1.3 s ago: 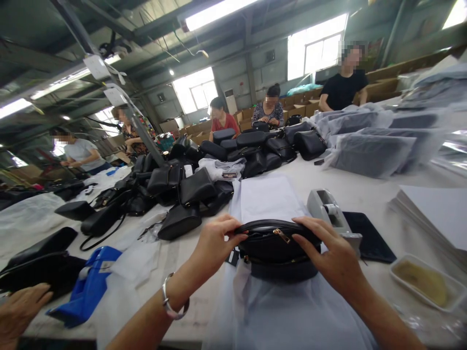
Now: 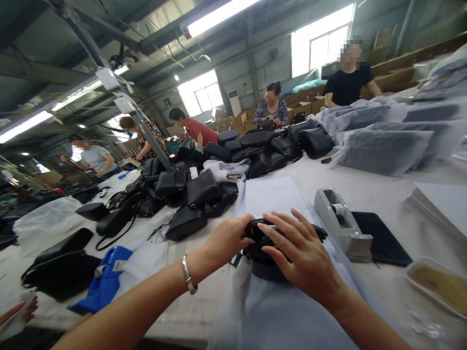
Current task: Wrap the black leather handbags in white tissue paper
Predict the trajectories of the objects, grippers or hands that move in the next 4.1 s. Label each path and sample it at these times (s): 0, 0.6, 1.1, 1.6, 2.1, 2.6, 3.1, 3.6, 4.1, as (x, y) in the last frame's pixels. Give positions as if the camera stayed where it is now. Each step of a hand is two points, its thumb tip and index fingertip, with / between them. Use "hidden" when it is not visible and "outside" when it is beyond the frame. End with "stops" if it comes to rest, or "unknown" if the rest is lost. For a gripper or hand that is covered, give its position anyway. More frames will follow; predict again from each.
black leather handbag with gold zipper: (281, 252) (278, 250) (279, 250) (279, 248) (276, 252) (278, 251) (289, 249) stops
left hand: (248, 239)/(254, 229) (239, 235)/(243, 227) (250, 228)/(242, 229) (237, 234)/(239, 230) (244, 236)/(249, 229) (248, 235)/(249, 219) (274, 239)/(272, 221) (274, 230)/(280, 226) (271, 232)/(277, 224)
right hand: (272, 244)/(263, 225) (262, 240)/(254, 228) (265, 241)/(256, 223) (251, 251)/(248, 236) (281, 237)/(275, 218) (285, 237)/(278, 221) (296, 231)/(293, 213) (296, 232)/(294, 212) (300, 232)/(301, 202)

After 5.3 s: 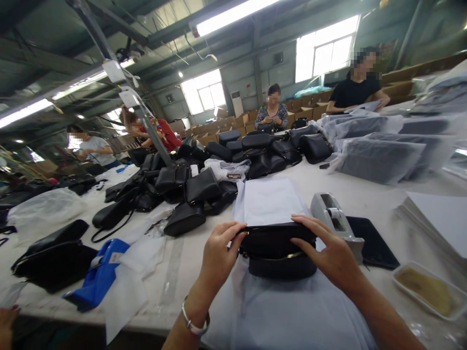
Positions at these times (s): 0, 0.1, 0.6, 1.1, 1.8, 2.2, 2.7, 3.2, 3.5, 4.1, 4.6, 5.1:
black leather handbag with gold zipper: (280, 252) (280, 251) (276, 247) (273, 245) (274, 246) (273, 246) (273, 246) (273, 246) (273, 246) (272, 248) (270, 248) (272, 206)
left hand: (242, 234)/(246, 225) (243, 233)/(248, 227) (243, 231)/(246, 234) (239, 220)/(240, 217) (237, 226)/(239, 221) (236, 225)/(237, 222) (232, 224)/(235, 222) (237, 222)/(234, 227) (239, 222)/(235, 229) (229, 225)/(225, 223) (241, 240)/(245, 224) (237, 217)/(243, 203)
right hand: (297, 237)/(294, 219) (296, 236)/(293, 218) (296, 238)/(295, 216) (294, 238)/(291, 220) (294, 237)/(292, 219) (294, 237)/(291, 219) (295, 237)/(293, 219) (294, 238)/(292, 221) (294, 238)/(292, 221) (295, 240)/(291, 220) (296, 243)/(290, 222) (301, 214)/(297, 198)

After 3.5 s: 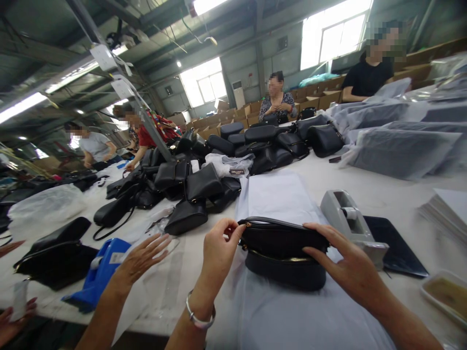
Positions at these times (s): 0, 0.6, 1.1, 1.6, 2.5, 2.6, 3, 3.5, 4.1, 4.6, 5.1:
black leather handbag with gold zipper: (285, 254) (283, 256) (281, 256) (284, 208) (288, 226) (291, 223) (285, 235) stops
white tissue paper sheet: (285, 268) (285, 268) (285, 268) (285, 268) (285, 268) (285, 268) (285, 268) (285, 268) (285, 268) (285, 268) (275, 190)
left hand: (245, 225)/(241, 232) (234, 229)/(229, 225) (247, 245)/(251, 228) (242, 220)/(249, 205) (256, 243)/(253, 216) (249, 238)/(257, 217) (244, 246)/(257, 232) (279, 257)/(282, 233) (273, 258)/(282, 233) (279, 256)/(281, 235) unknown
right hand: (309, 245)/(306, 225) (309, 247)/(305, 224) (310, 250)/(303, 226) (318, 218)/(313, 199) (343, 258)/(318, 222) (343, 259)/(319, 223) (340, 268)/(314, 238) (452, 308)/(460, 296) (300, 192)/(294, 181) (279, 185)/(280, 180) (279, 176)/(279, 176)

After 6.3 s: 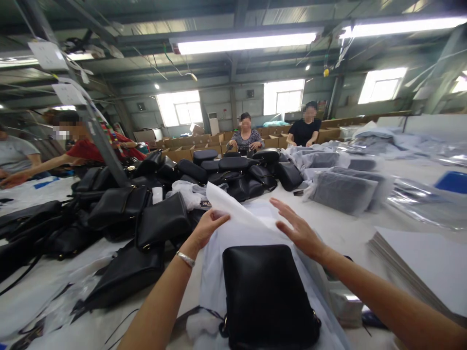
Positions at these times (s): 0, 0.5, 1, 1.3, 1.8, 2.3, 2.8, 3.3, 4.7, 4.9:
white tissue paper sheet: (244, 222) (257, 235) (263, 278) (274, 300) (268, 298) (268, 292) (269, 294) (266, 291) outside outside
left hand: (230, 216)/(228, 211) (233, 229)/(233, 212) (231, 311)/(236, 296) outside/(252, 331) (234, 325)/(243, 317) (231, 298)/(232, 309) (230, 305)/(228, 320) (230, 287)/(221, 264) (285, 347)/(285, 306) (286, 349)/(285, 306)
right hand: (273, 222)/(268, 204) (282, 223)/(272, 211) (326, 292)/(312, 277) (336, 341)/(315, 308) (319, 311)/(314, 316) (317, 295)/(315, 304) (319, 296)/(315, 304) (310, 292)/(315, 309) outside outside

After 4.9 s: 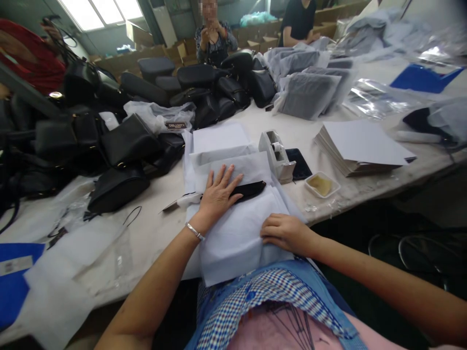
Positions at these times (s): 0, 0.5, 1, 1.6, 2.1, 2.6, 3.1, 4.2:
white tissue paper sheet: (237, 216) (239, 216) (229, 171) (237, 166) (237, 166) (232, 169) (233, 171) (227, 168)
left hand: (241, 195)/(242, 175) (236, 180)/(237, 167) (226, 153)/(229, 159) (219, 161)/(230, 159) (220, 160)/(229, 157) (216, 177)/(207, 153) (205, 172)/(208, 174) (201, 159)/(189, 146)
right hand: (263, 240)/(261, 238) (255, 200)/(254, 203) (238, 152)/(242, 159) (259, 169)/(248, 139) (255, 149)/(250, 148) (251, 149)/(253, 154) (250, 149)/(254, 155) (244, 144)/(250, 150)

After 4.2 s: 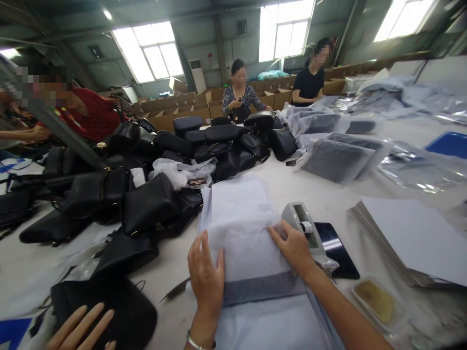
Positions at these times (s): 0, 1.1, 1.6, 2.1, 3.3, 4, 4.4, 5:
piece of clear tape: hidden (321, 249) (334, 282) (337, 269) (252, 219) hidden hidden hidden
piece of clear tape: hidden hidden hidden hidden hidden (322, 244) (325, 244) (328, 276)
left hand: (221, 249)/(210, 233) (259, 256)/(260, 236) stops
right hand: (270, 228)/(277, 233) (324, 252)/(322, 253) (341, 286)/(335, 283) (351, 275)/(339, 271) (255, 222)/(260, 223) (326, 246)/(325, 252) (334, 253)/(329, 252) (332, 280)/(330, 280)

